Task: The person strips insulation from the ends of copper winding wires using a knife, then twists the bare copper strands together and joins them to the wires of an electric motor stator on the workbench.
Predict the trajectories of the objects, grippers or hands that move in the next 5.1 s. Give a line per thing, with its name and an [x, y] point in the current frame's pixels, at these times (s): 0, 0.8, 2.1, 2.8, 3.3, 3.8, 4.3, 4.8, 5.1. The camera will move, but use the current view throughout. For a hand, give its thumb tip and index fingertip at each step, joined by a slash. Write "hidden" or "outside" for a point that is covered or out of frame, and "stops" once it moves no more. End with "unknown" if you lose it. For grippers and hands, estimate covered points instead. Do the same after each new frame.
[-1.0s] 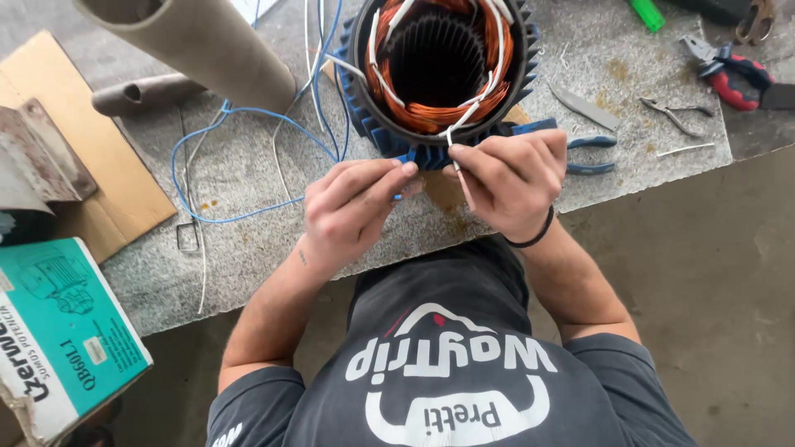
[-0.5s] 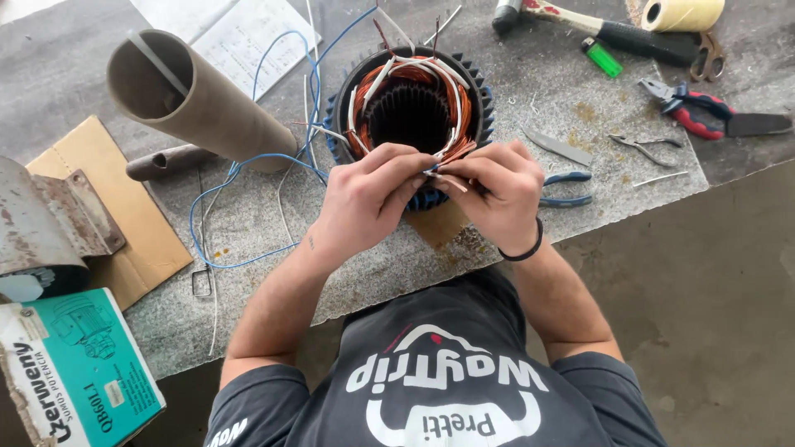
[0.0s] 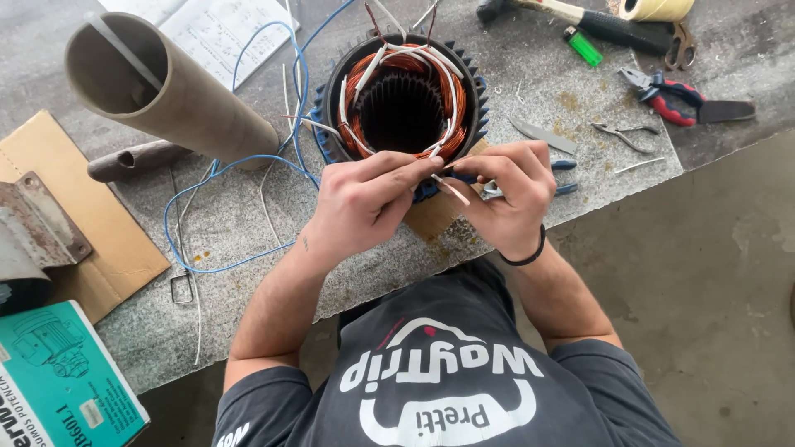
blue insulated wire: [273, 158] [292, 156] [298, 157] [361, 156] [378, 156] [382, 155] [386, 155] [383, 153] [376, 156]
white-sleeved copper winding lead: [442, 183] [446, 186] [423, 172] [453, 197] [454, 196] [449, 202] [449, 203] [448, 201] [442, 212]
left hand: [408, 184]/[435, 158] [428, 189]/[439, 175] [423, 179]/[433, 168] [453, 197]/[458, 196] [446, 195]/[459, 195] [447, 197]/[462, 198] [447, 197]/[462, 198] [446, 198]/[460, 199] [450, 205]/[458, 204]
right hand: [442, 178]/[464, 167] [454, 184]/[456, 175] [447, 172]/[450, 166] [473, 212]/[466, 221] [471, 220]/[483, 194] [455, 220]/[462, 214] [479, 222]/[458, 223] [462, 213]/[465, 207] [448, 239]/[452, 240]

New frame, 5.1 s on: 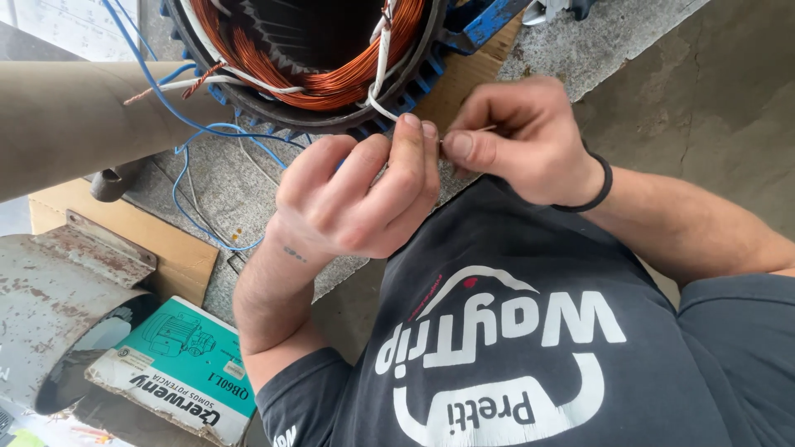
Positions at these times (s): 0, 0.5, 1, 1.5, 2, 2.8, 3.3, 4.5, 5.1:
blue insulated wire: [230, 135] [230, 135] [217, 132] [220, 135] [215, 144] [226, 142] [235, 138] stops
white-sleeved copper winding lead: [416, 128] [415, 130] [416, 135] [410, 135] [403, 136] [402, 137] [401, 140] [413, 146] [405, 148]
left hand: [413, 133]/[426, 124] [410, 134]/[426, 127] [406, 141]/[419, 133] [399, 142]/[412, 134] [400, 145]/[409, 136] [398, 142]/[413, 142] [404, 139]/[420, 137] [412, 147]/[428, 146] [406, 142]/[419, 152]
right hand: [449, 155]/[460, 145] [449, 172]/[470, 99] [438, 151]/[446, 134] [467, 150]/[453, 130] [426, 137]/[440, 122] [430, 141]/[443, 112] [452, 140]/[444, 162] [477, 140]/[464, 175] [448, 147]/[448, 129]

